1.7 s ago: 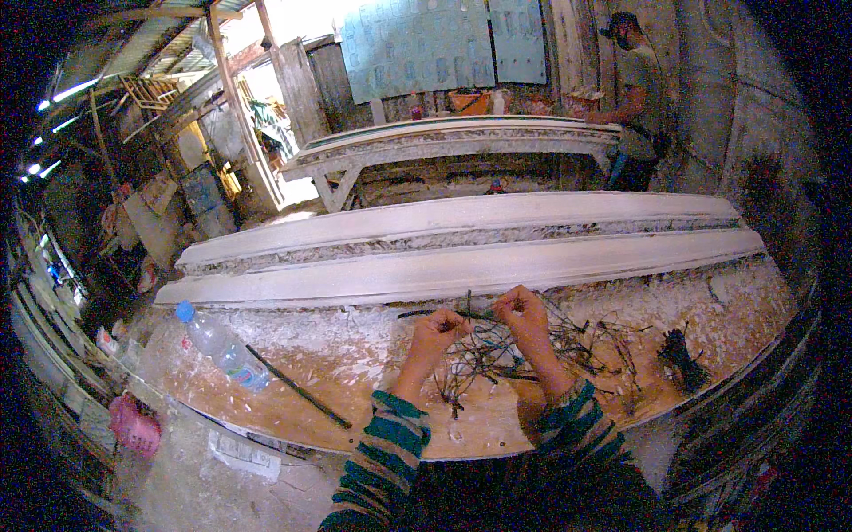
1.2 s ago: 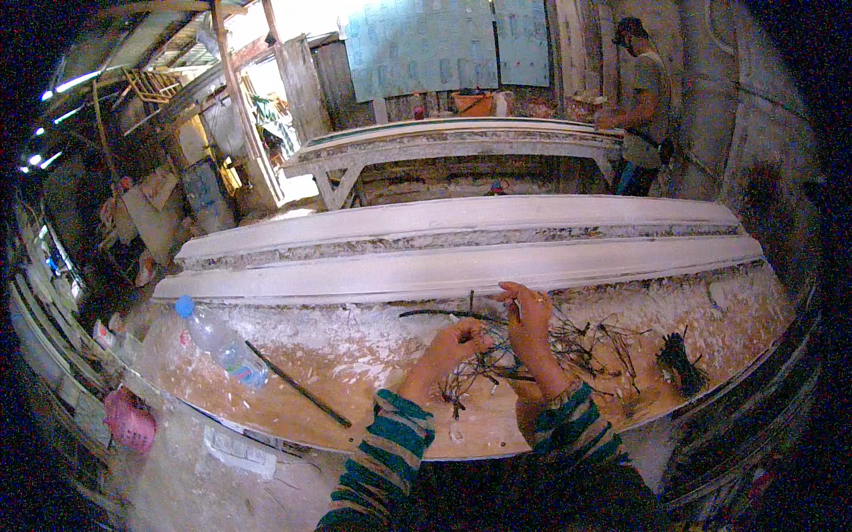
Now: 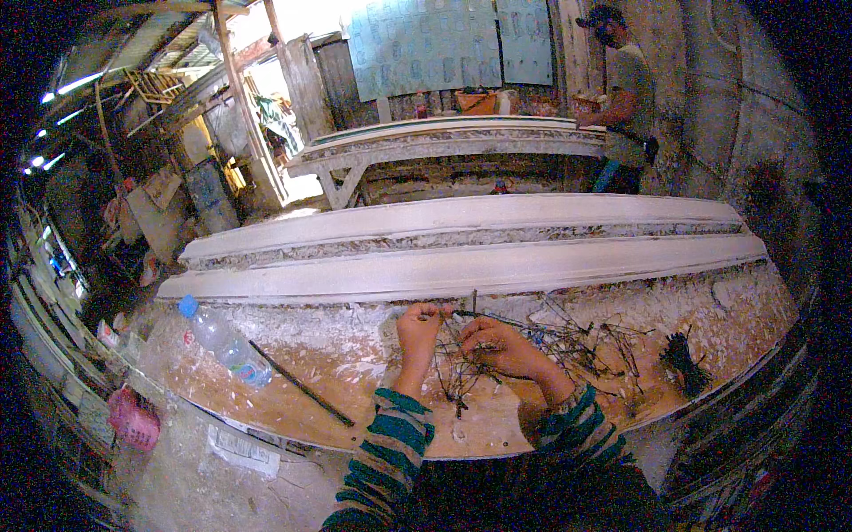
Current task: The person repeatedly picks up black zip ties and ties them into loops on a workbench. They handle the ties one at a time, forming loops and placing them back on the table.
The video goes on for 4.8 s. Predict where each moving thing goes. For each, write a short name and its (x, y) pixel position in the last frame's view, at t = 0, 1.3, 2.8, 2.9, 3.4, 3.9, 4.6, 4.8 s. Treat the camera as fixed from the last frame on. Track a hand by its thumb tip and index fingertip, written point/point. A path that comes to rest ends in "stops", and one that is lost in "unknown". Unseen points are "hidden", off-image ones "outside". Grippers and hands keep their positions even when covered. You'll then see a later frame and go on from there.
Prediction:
thin black plastic tie strip: (450, 329) (501, 327) (445, 327) (445, 327) (484, 300) (510, 315) (488, 314) (477, 304)
left hand: (442, 308)/(438, 311) (492, 340)/(492, 342) (424, 300)/(424, 311) (425, 300)/(424, 312) (462, 314)/(460, 301) (486, 343)/(483, 331) (470, 324)/(473, 318) (448, 308)/(449, 302)
right hand: (471, 358)/(465, 353) (505, 312)/(513, 311) (475, 348)/(470, 349) (472, 350)/(469, 352) (515, 294)/(512, 296) (549, 277)/(557, 261) (504, 313)/(498, 305) (509, 305)/(509, 297)

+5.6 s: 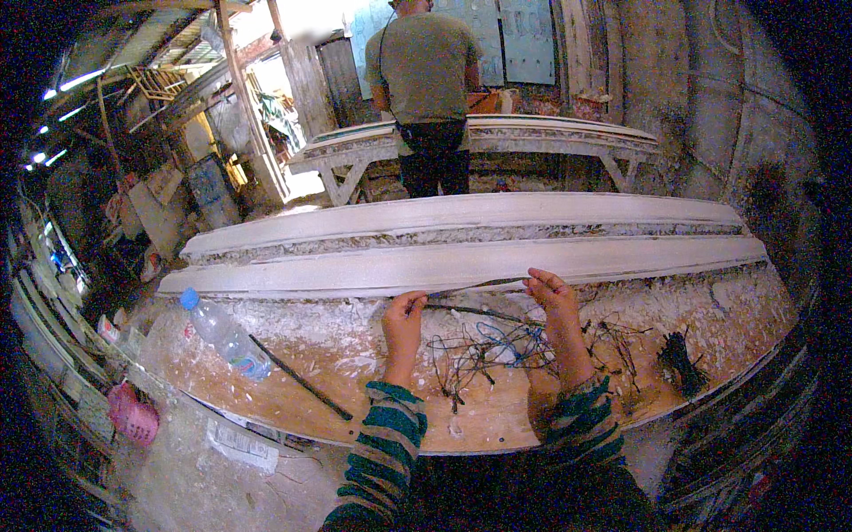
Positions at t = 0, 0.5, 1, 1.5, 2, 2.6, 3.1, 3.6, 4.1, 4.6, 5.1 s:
thin black plastic tie strip: (477, 285) (461, 291) (459, 286) (454, 292) (464, 284) (456, 283) (453, 292) (467, 252) (452, 288) stops
left hand: (423, 299)/(420, 295) (399, 295)/(397, 290) (393, 291)/(391, 289) (387, 292)/(387, 290) (399, 293)/(397, 290) (389, 294)/(386, 291) (387, 294)/(384, 292) (419, 297)/(415, 296) (462, 311)/(462, 312) (469, 314)/(471, 314) (469, 316)/(471, 314)
right hand: (532, 281)/(531, 273) (523, 289)/(523, 288) (530, 284)/(528, 282) (519, 298)/(520, 288) (538, 281)/(538, 282) (524, 292)/(525, 281) (525, 289)/(524, 290) (527, 285)/(524, 283) (481, 321)/(483, 318) (479, 324)/(481, 320) (478, 327)/(483, 322)

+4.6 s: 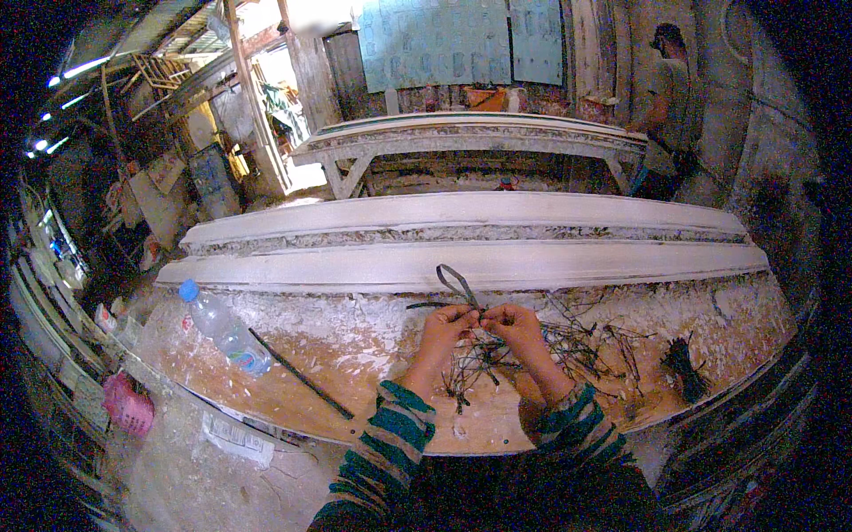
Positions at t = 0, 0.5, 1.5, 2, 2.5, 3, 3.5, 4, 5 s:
thin black plastic tie strip: (457, 285) (460, 283) (453, 286) (458, 288) (458, 286) (458, 286) (454, 285) (463, 279) (483, 280)

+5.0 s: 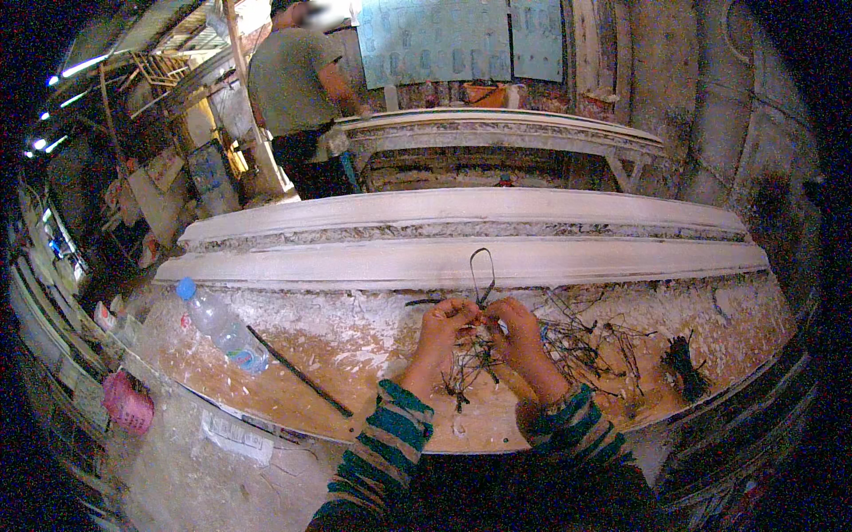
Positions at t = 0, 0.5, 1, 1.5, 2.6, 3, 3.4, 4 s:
thin black plastic tie strip: (482, 277) (497, 299) (506, 295) (497, 295) (487, 319) (483, 313) stops
left hand: (474, 308)/(473, 309) (469, 312)/(462, 307) (472, 313)/(463, 296) (481, 314)/(466, 296) (485, 319)/(471, 299) (481, 313)/(464, 289) (480, 312)/(465, 281) (481, 315)/(471, 286)

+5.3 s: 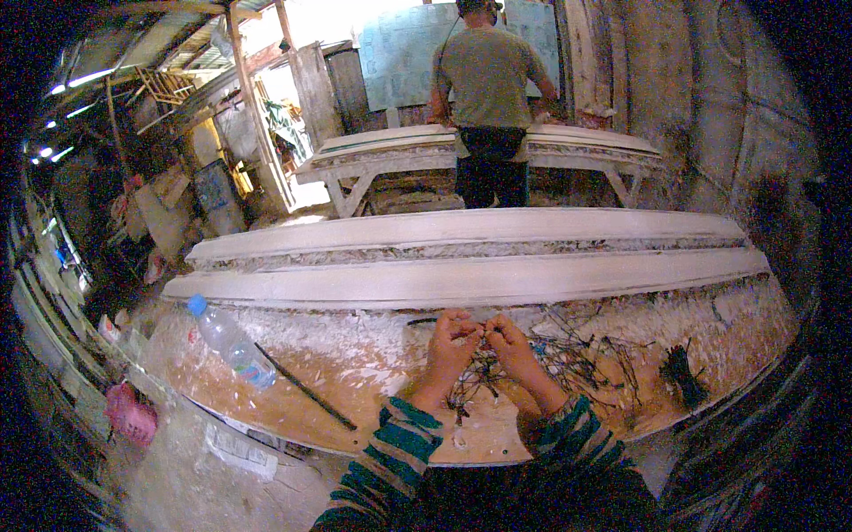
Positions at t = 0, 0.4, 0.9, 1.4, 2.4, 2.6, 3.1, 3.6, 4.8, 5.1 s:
left hand: (479, 333)/(466, 315) (476, 330)/(476, 326) (480, 332)/(480, 323) (478, 331)/(475, 327) (472, 331)/(469, 330) (471, 330)/(468, 331) (462, 324)/(459, 322) (475, 329)/(478, 326) (472, 328)/(465, 321) (488, 346)/(487, 330)
right hand: (488, 334)/(487, 334) (483, 332)/(483, 332) (485, 329)/(485, 327) (484, 330)/(485, 328) (482, 332)/(478, 327) (482, 332)/(477, 329) (481, 334)/(483, 330) (483, 332)/(486, 326) (482, 342)/(482, 329) (496, 326)/(498, 319)

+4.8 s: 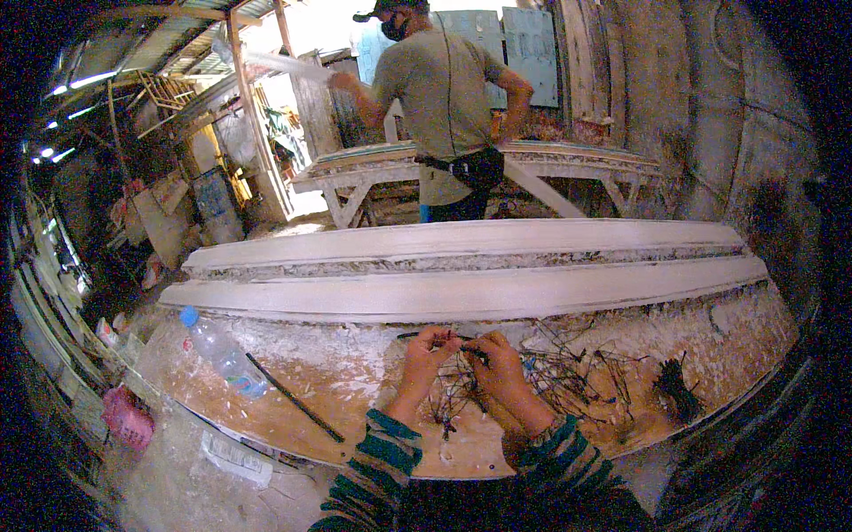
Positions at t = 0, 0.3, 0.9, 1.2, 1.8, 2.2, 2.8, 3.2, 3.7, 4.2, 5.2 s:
thin black plastic tie strip: (463, 344) (484, 335) (458, 341) (472, 343) (484, 340) (443, 345) (465, 340) (497, 358) (461, 339) (453, 354) (459, 339)
left hand: (460, 343)/(454, 336) (477, 361)/(477, 344) (442, 335)/(441, 330) (463, 339)/(458, 343) (465, 344)/(458, 346) (431, 328)/(424, 334) (463, 344)/(457, 345) (493, 385)/(488, 385) (440, 332)/(433, 333) (446, 336)/(442, 335) (440, 333)/(433, 334)
right hand: (471, 357)/(470, 343) (485, 341)/(487, 334) (486, 345)/(480, 342) (483, 345)/(485, 335) (498, 332)/(499, 325) (463, 369)/(461, 364) (472, 358)/(477, 356) (497, 333)/(505, 334) (481, 346)/(483, 340) (465, 374)/(463, 370) (480, 350)/(481, 341)

